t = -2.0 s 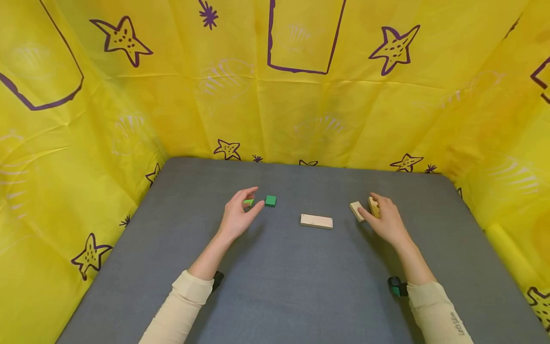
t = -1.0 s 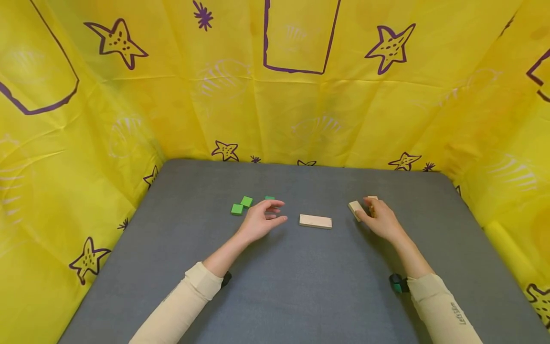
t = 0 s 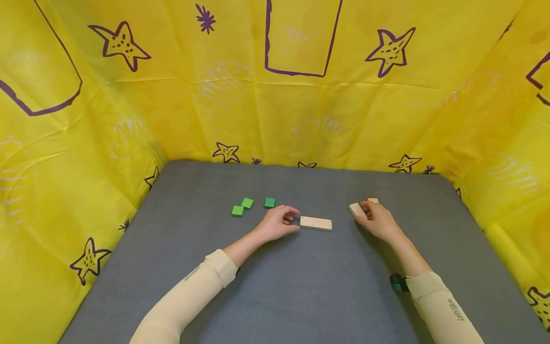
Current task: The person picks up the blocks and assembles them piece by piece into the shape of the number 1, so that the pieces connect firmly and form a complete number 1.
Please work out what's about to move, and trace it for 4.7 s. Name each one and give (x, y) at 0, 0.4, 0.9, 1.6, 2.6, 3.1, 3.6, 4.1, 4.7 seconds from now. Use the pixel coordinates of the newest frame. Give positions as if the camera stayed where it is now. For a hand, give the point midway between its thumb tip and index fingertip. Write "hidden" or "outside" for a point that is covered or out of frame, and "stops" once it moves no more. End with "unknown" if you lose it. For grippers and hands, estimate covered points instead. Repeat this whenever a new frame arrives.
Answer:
long pale wooden block: (316, 224) (316, 224) (316, 224) (316, 224) (316, 224) (312, 228) (308, 238) (307, 251) (308, 266)
left hand: (296, 222) (299, 222) (301, 222) (302, 223) (301, 225) (297, 229) (292, 240) (290, 253) (291, 268)

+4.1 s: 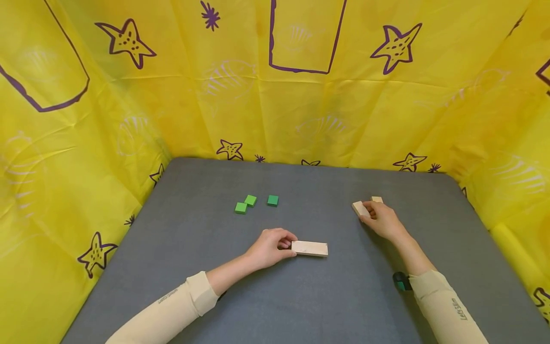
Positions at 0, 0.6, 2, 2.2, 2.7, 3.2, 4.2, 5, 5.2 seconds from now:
long pale wooden block: (309, 248) (311, 263) (308, 268) stops
left hand: (293, 251) (293, 265) (292, 270) (292, 270) unknown

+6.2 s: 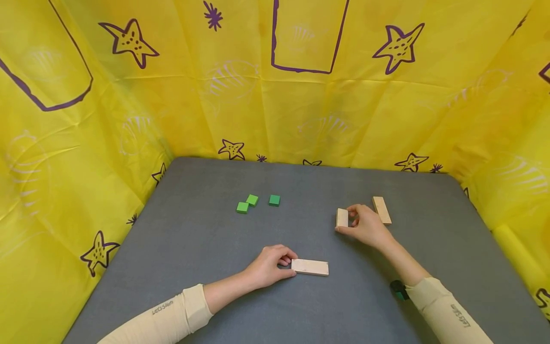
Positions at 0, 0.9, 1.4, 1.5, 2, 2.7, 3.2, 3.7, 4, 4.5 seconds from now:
short pale wooden block: (342, 219) (323, 230) (315, 238) (314, 239) (310, 245) stops
right hand: (341, 222) (321, 235) (312, 242) (311, 243) (307, 249) stops

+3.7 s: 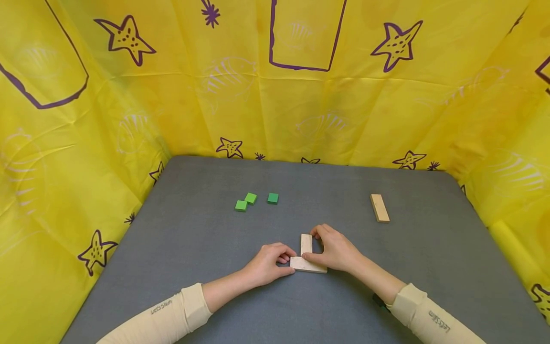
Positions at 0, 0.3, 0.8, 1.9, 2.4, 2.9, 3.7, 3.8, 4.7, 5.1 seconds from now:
right hand: (304, 249) (305, 249) (305, 248) (311, 243) (317, 238) (327, 230) (350, 213) (352, 211) (376, 202) (382, 202)

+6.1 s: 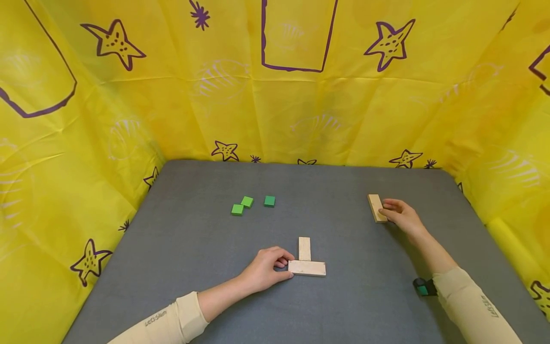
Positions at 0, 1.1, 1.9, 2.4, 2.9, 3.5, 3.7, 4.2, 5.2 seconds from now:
long tan wooden block: (377, 208) (375, 208) (375, 208) (375, 208) (375, 208) (375, 207) (374, 206) (371, 200) (352, 200)
right hand: (381, 205) (380, 206) (379, 208) (376, 208) (376, 209) (375, 208) (375, 207) (372, 202) (352, 201)

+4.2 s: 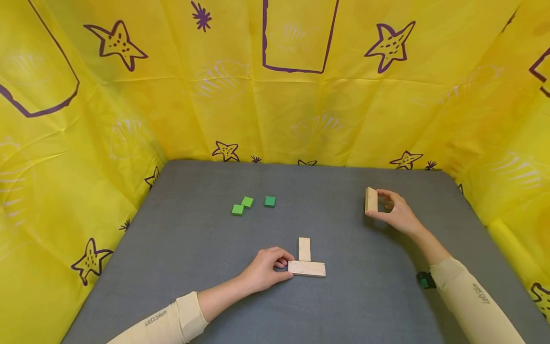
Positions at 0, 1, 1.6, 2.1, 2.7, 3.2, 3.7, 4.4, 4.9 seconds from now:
long tan wooden block: (371, 201) (352, 201) (336, 206) (324, 211) (314, 214) (308, 218) (306, 220) stops
right hand: (372, 203) (352, 202) (336, 208) (323, 212) (312, 216) (305, 220) stops

